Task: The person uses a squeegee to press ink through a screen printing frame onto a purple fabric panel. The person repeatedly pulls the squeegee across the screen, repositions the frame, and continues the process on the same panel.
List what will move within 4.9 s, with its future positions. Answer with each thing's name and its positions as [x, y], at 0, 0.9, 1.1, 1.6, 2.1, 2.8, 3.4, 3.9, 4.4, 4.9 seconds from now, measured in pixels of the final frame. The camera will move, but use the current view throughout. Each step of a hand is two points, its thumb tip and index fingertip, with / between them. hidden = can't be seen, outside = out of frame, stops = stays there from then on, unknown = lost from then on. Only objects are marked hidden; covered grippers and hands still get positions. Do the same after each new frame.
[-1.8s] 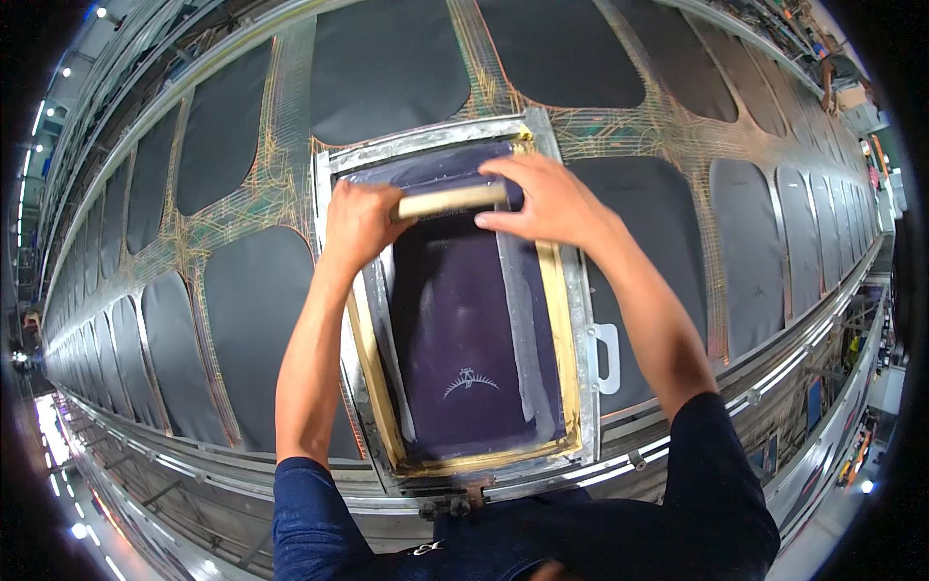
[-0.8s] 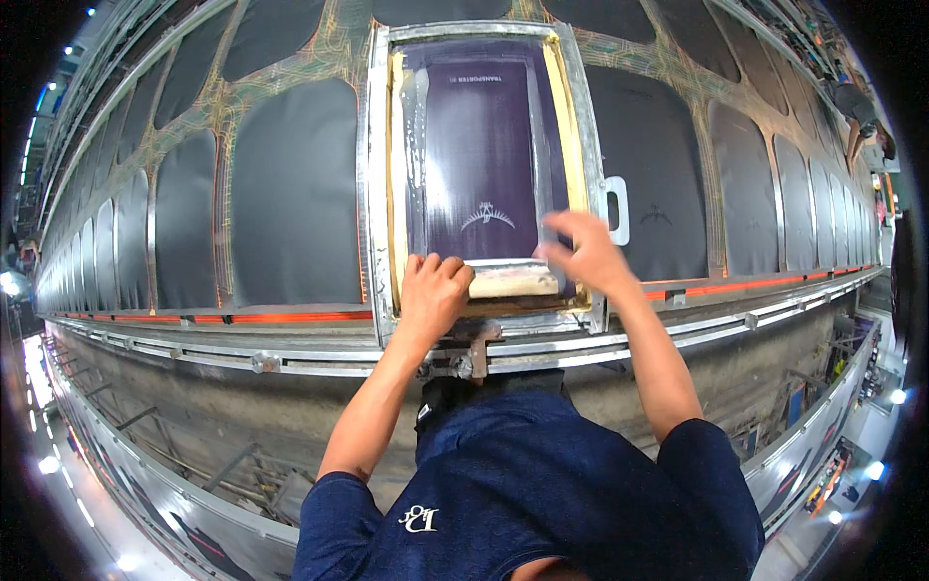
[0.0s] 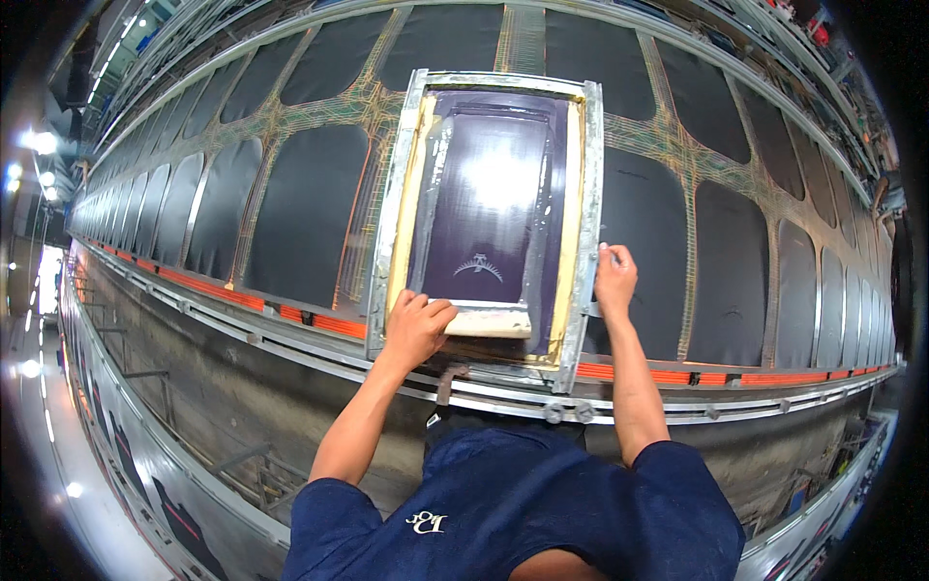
wooden-handled squeegee: [469, 320] [466, 141] [473, 127] [423, 307] [466, 307] [413, 281] [426, 262] [392, 155] [333, 152] [335, 148]
metal screen printing frame with purple mesh: [491, 221] [462, 221] stops
left hand: [438, 327]/[454, 310] [448, 146]/[448, 136] [457, 134]/[456, 121] [398, 318]/[405, 300] [449, 291]/[472, 300] [397, 300]/[387, 290] [420, 281]/[406, 280] [394, 164]/[376, 159] [341, 153]/[325, 161] [344, 158]/[326, 158]
right hand: [600, 246]/[601, 255] [600, 328]/[613, 314] [629, 399]/[637, 392] [628, 394]/[633, 392] [630, 394]/[633, 393] [632, 394]/[632, 393] [633, 397]/[632, 400] [627, 408]/[626, 408] [615, 418]/[620, 411] [615, 417]/[620, 409]

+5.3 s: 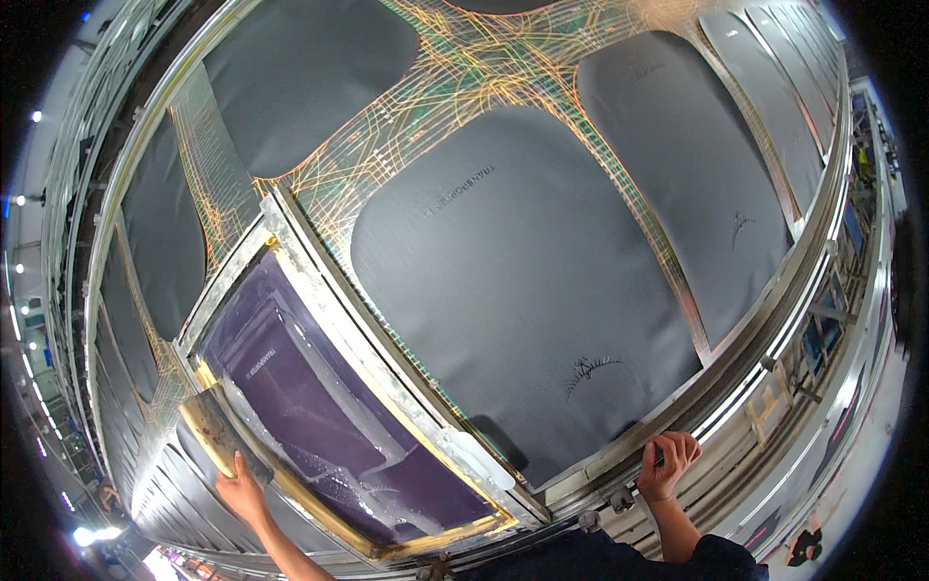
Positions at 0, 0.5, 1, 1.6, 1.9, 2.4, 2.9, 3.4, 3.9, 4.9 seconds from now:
wooden-handled squeegee: [226, 442] [231, 437] [313, 467] [236, 327] [276, 387] [404, 522] [408, 528] [325, 552] [270, 504] [250, 484]
metal screen printing frame with purple mesh: [331, 404] [331, 404] [331, 404] [331, 404] [331, 404] [331, 404] [353, 402] [263, 449] [263, 457] [250, 489]
left hand: [235, 451]/[233, 457] [245, 449]/[238, 457] [306, 475]/[298, 478] [238, 350]/[226, 342] [277, 407]/[265, 403] [390, 525]/[384, 524] [395, 532]/[386, 529] [323, 559]/[312, 555] [264, 507]/[259, 503] [244, 489]/[242, 488]
right hand: [649, 445]/[654, 442] [656, 439]/[661, 444] [606, 444]/[610, 430] [272, 316]/[264, 296] [311, 373]/[303, 363] [432, 509]/[415, 483] [467, 392]/[485, 390] [312, 450]/[326, 445] [317, 463]/[333, 457] [266, 480]/[262, 477]

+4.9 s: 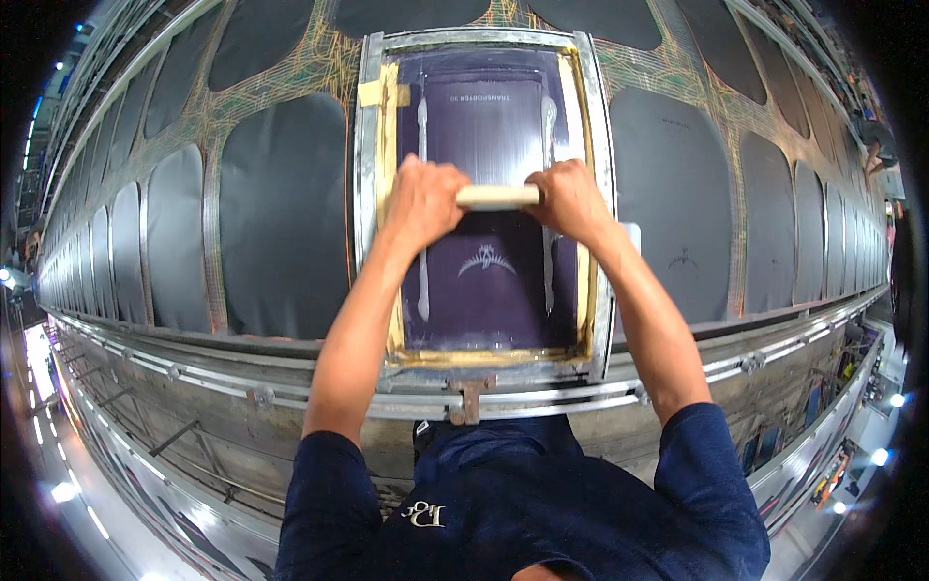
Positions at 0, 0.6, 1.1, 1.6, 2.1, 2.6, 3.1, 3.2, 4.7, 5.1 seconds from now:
wooden-handled squeegee: [486, 196] [496, 319] [326, 332] [285, 304] [279, 106] [285, 181] [289, 312] [296, 313] [179, 166] [181, 158]
metal screen printing frame with purple mesh: [485, 200] [491, 193] [332, 197] [325, 204] [308, 210] [308, 210] [308, 210] [338, 199] [218, 227] [218, 227]
left hand: [461, 199]/[463, 195] [456, 326]/[464, 314] [301, 347]/[302, 332] [265, 306]/[266, 296] [270, 126]/[267, 114] [267, 190]/[267, 184] [269, 314]/[271, 305] [272, 317]/[275, 305] [170, 176]/[170, 167] [175, 170]/[174, 165]
right hand: [529, 204]/[536, 195] [636, 207]/[633, 219] [459, 200]/[469, 208] [414, 213]/[431, 224] [300, 117]/[316, 92] [317, 181]/[316, 170] [353, 233]/[377, 210] [427, 205]/[447, 208] [172, 172]/[184, 145] [196, 161]/[201, 150]

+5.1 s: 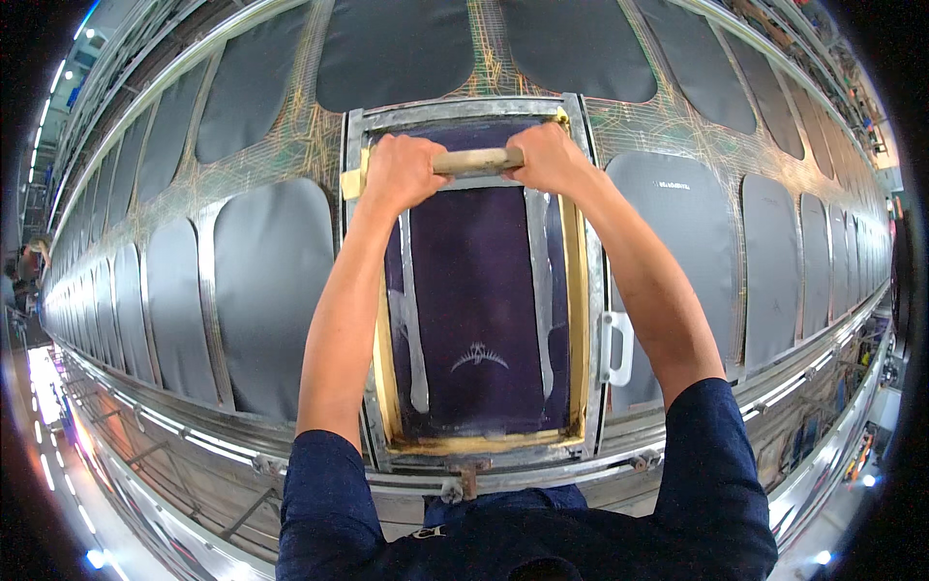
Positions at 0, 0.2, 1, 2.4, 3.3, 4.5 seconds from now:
wooden-handled squeegee: [464, 164] [478, 279] [485, 416] [265, 187] [294, 394] [193, 399]
metal screen printing frame with purple mesh: [472, 276] [472, 276] [491, 270] [313, 283] [313, 283] [204, 293]
left hand: [449, 180]/[441, 171] [457, 290]/[455, 283] [441, 422]/[453, 406] [259, 199]/[256, 189] [279, 399]/[280, 387] [187, 402]/[184, 394]
right hand: [509, 177]/[518, 164] [527, 285]/[528, 274] [634, 280]/[638, 284] [282, 201]/[292, 170] [326, 384]/[339, 363] [236, 306]/[250, 308]

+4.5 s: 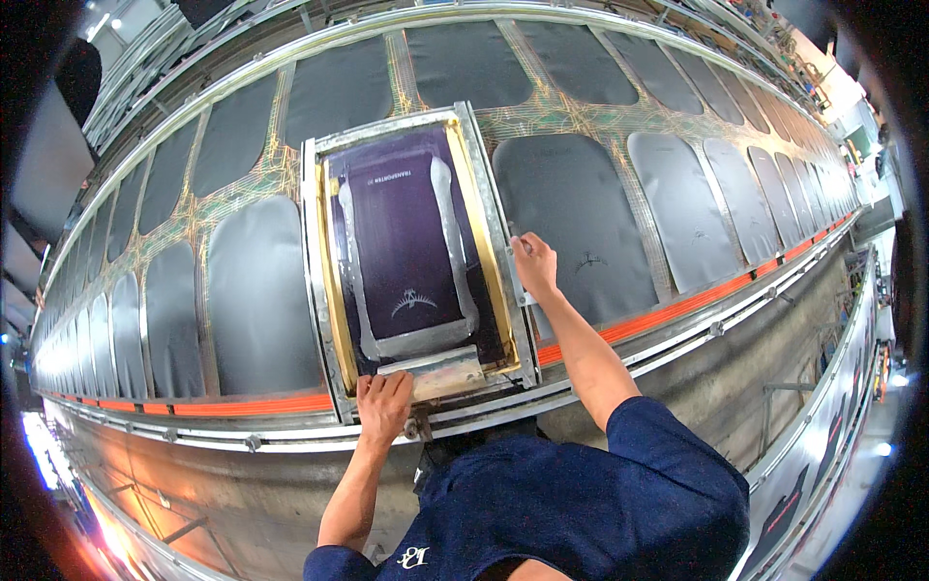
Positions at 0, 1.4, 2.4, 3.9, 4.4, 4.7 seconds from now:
wooden-handled squeegee: [424, 379] [420, 296] [315, 371] [256, 230] [271, 376] [270, 378]
metal screen printing frame with purple mesh: [411, 254] [407, 256] [314, 273] [275, 293] [275, 293] [302, 288]
left hand: [402, 391]/[408, 375] [394, 304]/[395, 298] [298, 382]/[297, 374] [247, 243]/[241, 235] [256, 384]/[258, 374] [255, 382]/[256, 378]
right hand: [516, 236]/[520, 243] [458, 297]/[453, 280] [421, 255]/[428, 262] [276, 231]/[279, 222] [295, 385]/[293, 366] [363, 273]/[377, 280]

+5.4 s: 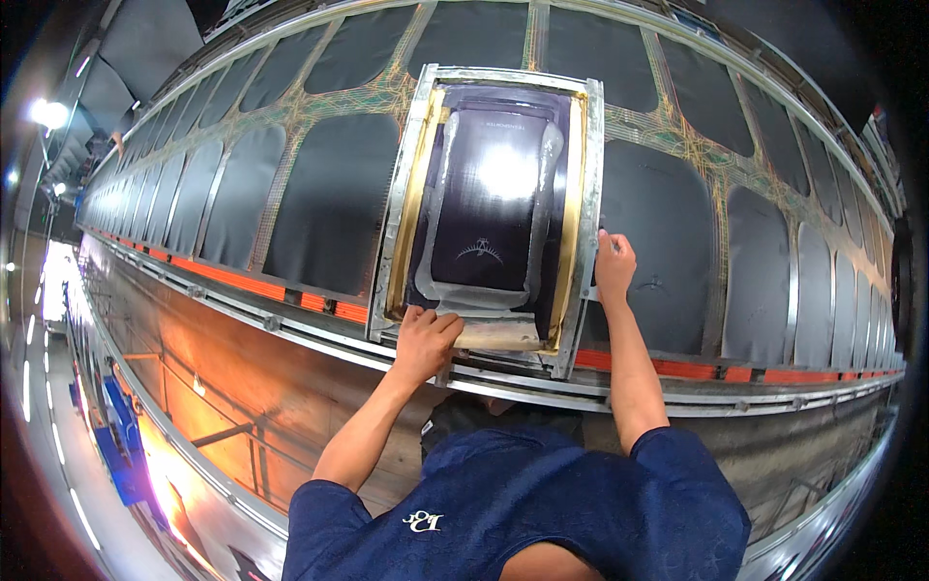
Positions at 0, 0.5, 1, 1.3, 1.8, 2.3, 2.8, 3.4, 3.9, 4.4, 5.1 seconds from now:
wooden-handled squeegee: [478, 333] [476, 242] [504, 111] [499, 141] [471, 298] [460, 304] [311, 296] [338, 180] [362, 116] [330, 247] [309, 275]
metal screen printing frame with purple mesh: [492, 211] [492, 217] [489, 214] [489, 214] [489, 214] [498, 215] [362, 199] [361, 208] [358, 202] [358, 202] [378, 205]
left hand: [451, 337]/[461, 323] [451, 241]/[460, 233] [487, 121]/[485, 111] [482, 147]/[479, 139] [448, 305]/[450, 293] [431, 310]/[438, 294] [293, 307]/[298, 287] [321, 183]/[328, 175] [349, 126]/[348, 119] [312, 248]/[317, 238] [293, 281]/[298, 265]
right hand: [604, 232]/[605, 243] [595, 243]/[602, 253] [525, 127]/[533, 112] [522, 155]/[530, 147] [505, 295]/[518, 275] [604, 220]/[610, 226] [433, 207]/[444, 211] [423, 200]/[435, 201] [379, 125]/[390, 115] [354, 255]/[356, 239] [431, 199]/[444, 208]

